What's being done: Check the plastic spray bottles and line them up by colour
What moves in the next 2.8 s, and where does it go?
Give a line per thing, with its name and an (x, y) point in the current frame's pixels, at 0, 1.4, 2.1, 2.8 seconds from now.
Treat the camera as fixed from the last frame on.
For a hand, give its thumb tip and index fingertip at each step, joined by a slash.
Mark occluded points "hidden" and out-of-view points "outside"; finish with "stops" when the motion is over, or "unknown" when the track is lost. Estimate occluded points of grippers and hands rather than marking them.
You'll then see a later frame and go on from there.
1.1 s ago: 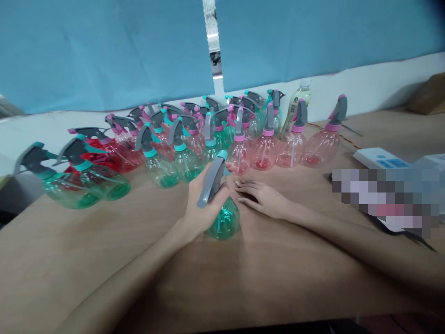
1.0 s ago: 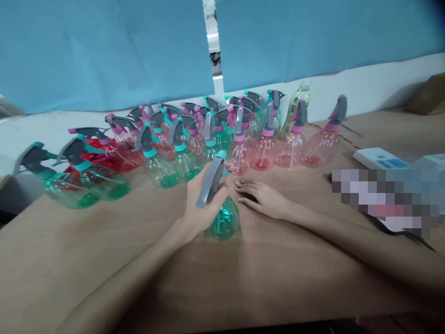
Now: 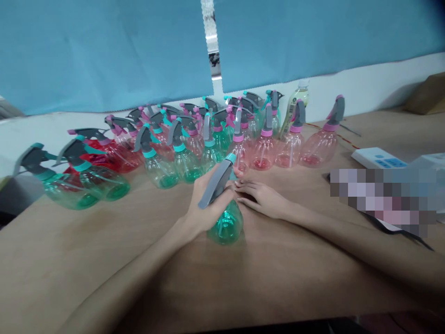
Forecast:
green spray bottle with grey and teal trigger: (224, 212) (179, 248) (114, 197) (125, 182)
left hand: (234, 188)/(239, 178) (205, 244)/(203, 211) (125, 194)/(110, 186) (132, 178)/(118, 172)
right hand: (239, 201)/(232, 193) (225, 191)/(221, 188) (147, 175)/(164, 157) (147, 177)/(166, 162)

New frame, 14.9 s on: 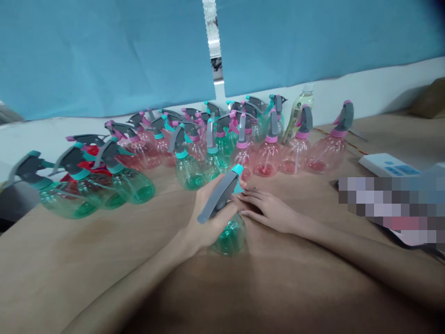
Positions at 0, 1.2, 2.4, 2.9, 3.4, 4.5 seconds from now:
green spray bottle with grey and teal trigger: (227, 224) (228, 222) (228, 222) (227, 223) (227, 224) (210, 251)
left hand: (236, 202)/(239, 195) (235, 204)/(243, 186) (232, 204)/(239, 194) (232, 206)/(241, 193) (232, 207)/(241, 192) (222, 256)/(217, 231)

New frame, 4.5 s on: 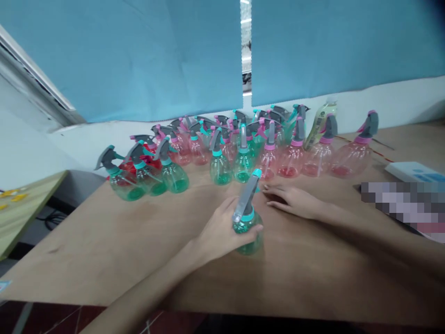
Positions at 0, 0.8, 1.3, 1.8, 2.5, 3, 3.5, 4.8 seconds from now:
green spray bottle with grey and teal trigger: (247, 225) (193, 181) (195, 171) (197, 167) (205, 164) stops
green spray bottle with grey and teal trigger: (220, 165) (220, 165) (220, 165) (220, 165) (220, 161) (219, 164) (222, 178) (243, 212)
left hand: (260, 228)/(254, 210) (200, 175)/(193, 175) (201, 165)/(191, 161) (200, 162)/(189, 155) (224, 157)/(211, 153) (225, 161)/(208, 161) (232, 177)/(209, 169) (246, 219)/(224, 193)
right hand: (270, 203)/(262, 193) (268, 200)/(263, 197) (287, 205)/(280, 202) (300, 211)/(289, 207) (297, 219)/(299, 221) (310, 222)/(300, 213) (317, 228)/(299, 214) (292, 212)/(288, 217)

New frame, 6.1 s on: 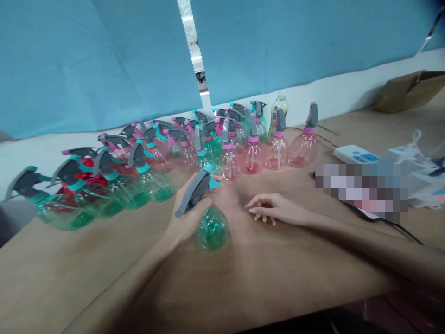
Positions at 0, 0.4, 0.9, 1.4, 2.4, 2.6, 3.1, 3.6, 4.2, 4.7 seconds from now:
left hand: (212, 197)/(220, 172) (213, 195)/(222, 179) (213, 196)/(218, 192) (217, 195)/(218, 177) (218, 191)/(221, 173) (218, 192)/(221, 173) (218, 191)/(222, 174) (215, 195)/(216, 186) (215, 194)/(220, 185) (214, 194)/(219, 191)
right hand: (251, 211)/(247, 211) (251, 218)/(244, 198) stops

